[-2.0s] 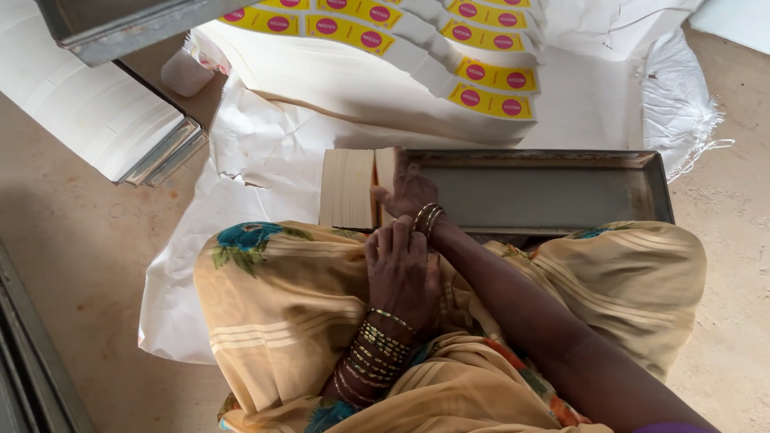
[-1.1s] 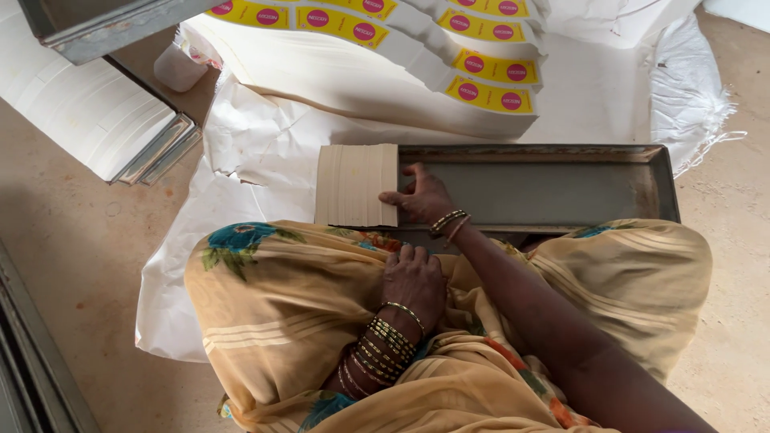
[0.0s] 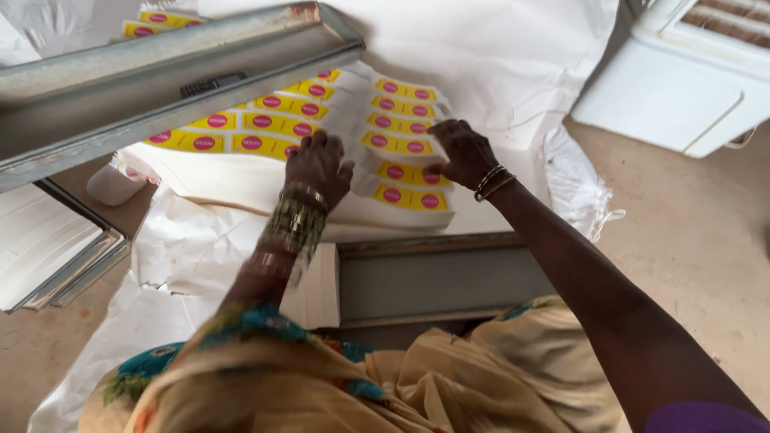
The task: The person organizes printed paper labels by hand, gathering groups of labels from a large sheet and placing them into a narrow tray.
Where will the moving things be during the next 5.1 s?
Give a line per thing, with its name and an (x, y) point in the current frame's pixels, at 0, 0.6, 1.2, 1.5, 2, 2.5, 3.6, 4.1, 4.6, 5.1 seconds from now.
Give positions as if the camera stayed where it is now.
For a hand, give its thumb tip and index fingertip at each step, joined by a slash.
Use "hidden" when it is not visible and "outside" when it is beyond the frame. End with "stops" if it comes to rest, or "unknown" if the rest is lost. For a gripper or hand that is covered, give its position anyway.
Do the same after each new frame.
bundle of yellow printed labels: (398, 144) (399, 145) (394, 145) (402, 145) (399, 56) (401, 134) (432, 252) (409, 264) (425, 263) (431, 259)
left hand: (350, 167)/(338, 154) (363, 142)/(353, 117) (361, 145)/(351, 118) (362, 147)/(353, 120) (357, 144)/(351, 121) (356, 149)/(347, 120) (406, 279)/(400, 265) (406, 289)/(397, 280) (402, 285)/(410, 261) (412, 278)/(405, 265)
right hand: (427, 166)/(432, 128) (428, 159)/(416, 146) (404, 159)/(389, 136) (400, 151)/(390, 131) (409, 131)/(393, 133) (414, 148)/(399, 123) (432, 259)/(436, 240) (414, 284)/(419, 258) (443, 273)/(432, 249) (437, 270)/(440, 239)

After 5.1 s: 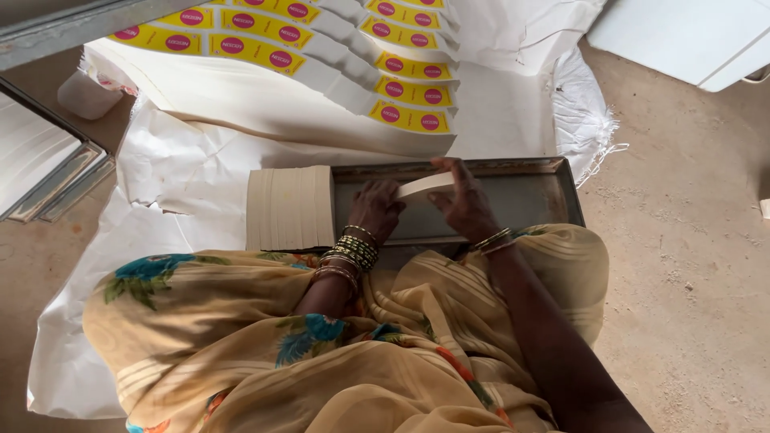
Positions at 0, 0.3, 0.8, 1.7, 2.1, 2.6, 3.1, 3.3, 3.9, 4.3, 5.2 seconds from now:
bundle of yellow printed labels: (423, 185) (406, 190) (377, 181) (333, 203) (340, 207) hidden hidden hidden hidden hidden hidden
thick bundle of yellow printed labels: (405, 26) (405, 26) (405, 26) (405, 26) (405, 26) (405, 26) (390, 27) (389, 31) outside (396, 18) (426, 10)
left hand: (402, 207)/(397, 194) (388, 212)/(383, 205) (375, 226)/(370, 216) (307, 198)/(283, 205) (317, 162)/(288, 171) (368, 42)/(350, 9) (367, 45)/(348, 13) (366, 45)/(348, 13) (361, 42)/(350, 10) (359, 45)/(350, 13) (355, 49)/(346, 15)
right hand: (429, 197)/(433, 165) (434, 197)/(443, 187) (365, 191)/(388, 184) (326, 203)/(350, 193) (381, 161)/(398, 151) (429, 76)/(429, 24) (411, 61)/(403, 34) (403, 53)/(397, 29) (420, 16)/(400, 3) (420, 43)/(402, 18) (428, 32)/(429, 19)

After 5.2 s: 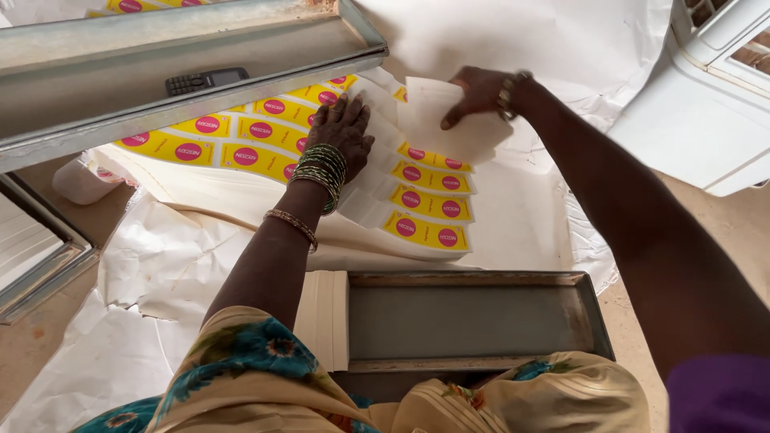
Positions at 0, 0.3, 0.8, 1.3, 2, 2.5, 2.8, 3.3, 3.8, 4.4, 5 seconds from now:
thick bundle of yellow printed labels: (449, 120) (527, 212) (482, 366) (480, 372) (454, 365) (461, 379) (465, 374) (445, 349) (413, 321) (444, 315) (454, 309)
left hand: (371, 140)/(364, 106) (368, 140)/(362, 109) (456, 329)/(455, 314) (443, 337)/(436, 303) (420, 300)/(425, 292) (435, 345)/(413, 303) (411, 302)/(420, 279) (387, 271)/(382, 266) (385, 278)/(400, 267) (443, 301)/(427, 271) (457, 326)/(430, 245)
right hand: (447, 131)/(448, 115) (511, 214)/(507, 189) (473, 317)/(451, 308) (467, 370)/(478, 318) (466, 325)/(446, 302) (439, 350)/(475, 317) (475, 309)/(469, 287) (488, 312)/(464, 295) (409, 302)/(423, 264) (422, 317)/(437, 272) (432, 313)/(450, 268)

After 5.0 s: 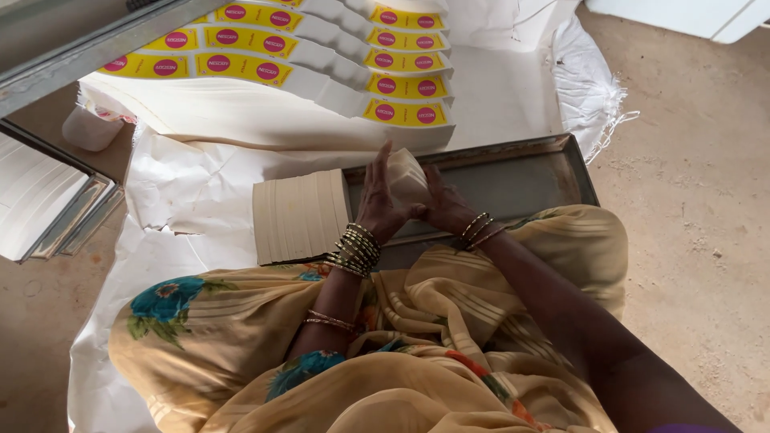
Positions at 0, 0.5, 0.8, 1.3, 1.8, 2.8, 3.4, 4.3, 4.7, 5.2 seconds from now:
thick bundle of yellow printed labels: (407, 180) (409, 187) (411, 191) (418, 193) (423, 194) (423, 188) (422, 189) (431, 187) (428, 192) (423, 196)
left hand: (427, 212)/(390, 142) (418, 213)/(387, 148) (398, 209)/(387, 183) (393, 219)/(388, 183) (406, 214)/(394, 182) (410, 205)/(396, 178) (392, 214)/(389, 188) (415, 220)/(406, 198) (413, 219)/(405, 194) (409, 227)/(402, 199)
right hand: (409, 211)/(420, 170) (413, 213)/(418, 177) (430, 206)/(429, 172) (440, 206)/(427, 161) (441, 205)/(434, 161) (441, 210)/(446, 178) (442, 199)/(438, 162) (448, 197)/(463, 136) (437, 205)/(440, 160) (429, 210)/(448, 140)

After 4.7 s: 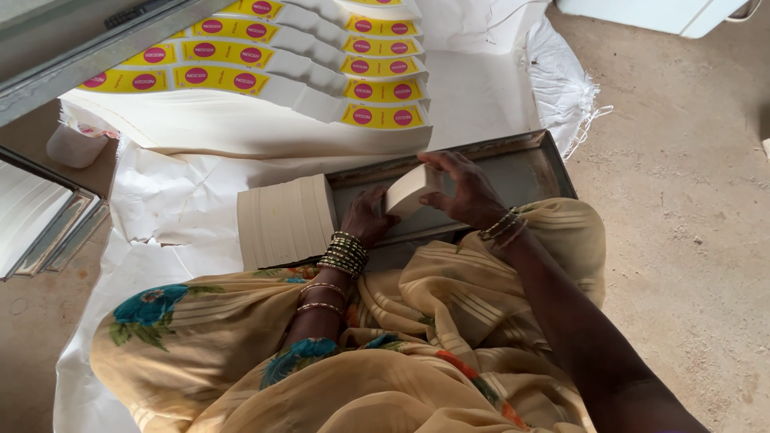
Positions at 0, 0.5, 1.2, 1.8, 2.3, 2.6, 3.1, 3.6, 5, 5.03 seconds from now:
thick bundle of yellow printed labels: (411, 190) (406, 195) (409, 196) (410, 203) (405, 193) (397, 193) (406, 183) (412, 189) (356, 206) (352, 208)
left hand: (398, 218)/(389, 193) (395, 227)/(387, 199) (395, 226)/(389, 197) (395, 227)/(391, 198) (389, 221)/(380, 195) (388, 210)/(374, 187) (415, 195)/(396, 169) (390, 212)/(384, 185) (339, 225)/(305, 212) (325, 222)/(290, 213)
right hand: (420, 203)/(421, 158) (413, 208)/(428, 138) (425, 170)/(418, 170) (429, 172)/(421, 179) (418, 210)/(411, 170) (421, 204)/(416, 168) (414, 202)/(416, 170) (429, 197)/(425, 166) (344, 202)/(369, 177) (342, 203)/(367, 180)

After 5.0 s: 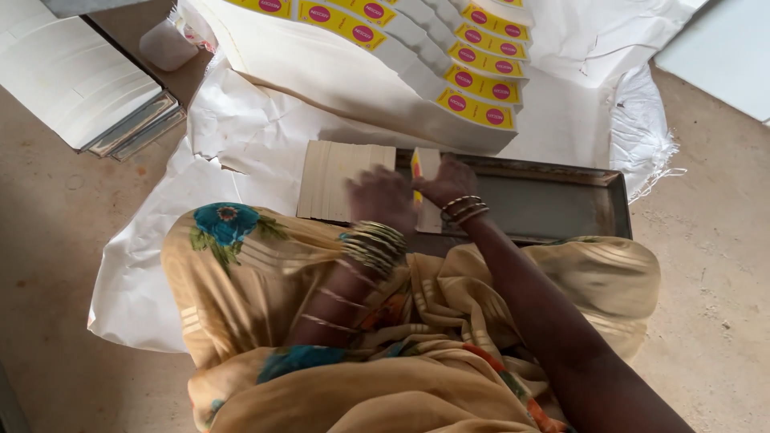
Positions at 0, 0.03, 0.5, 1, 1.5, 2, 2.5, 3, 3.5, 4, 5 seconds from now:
thick bundle of yellow printed labels: (426, 188) (422, 188) (404, 187) (415, 190) stops
bundle of yellow printed labels: hidden hidden hidden hidden hidden outside outside outside outside outside (521, 161)
left hand: (413, 199)/(383, 176) (401, 191)/(369, 172) (376, 166)/(354, 168) (385, 157)/(386, 145) (390, 156)/(387, 137) (415, 173)/(403, 142) (471, 5)/outside (468, 31)/outside (468, 29)/outside (466, 33)/outside (517, 109)/(506, 67)
right hand: (412, 180)/(441, 166) (410, 181)/(439, 167) (394, 195)/(425, 179) (397, 212)/(423, 183) (402, 210)/(411, 193) (412, 207)/(420, 200) (525, 41)/(542, 10) (510, 40)/outside (506, 35)/outside outside (508, 177)/(512, 158)

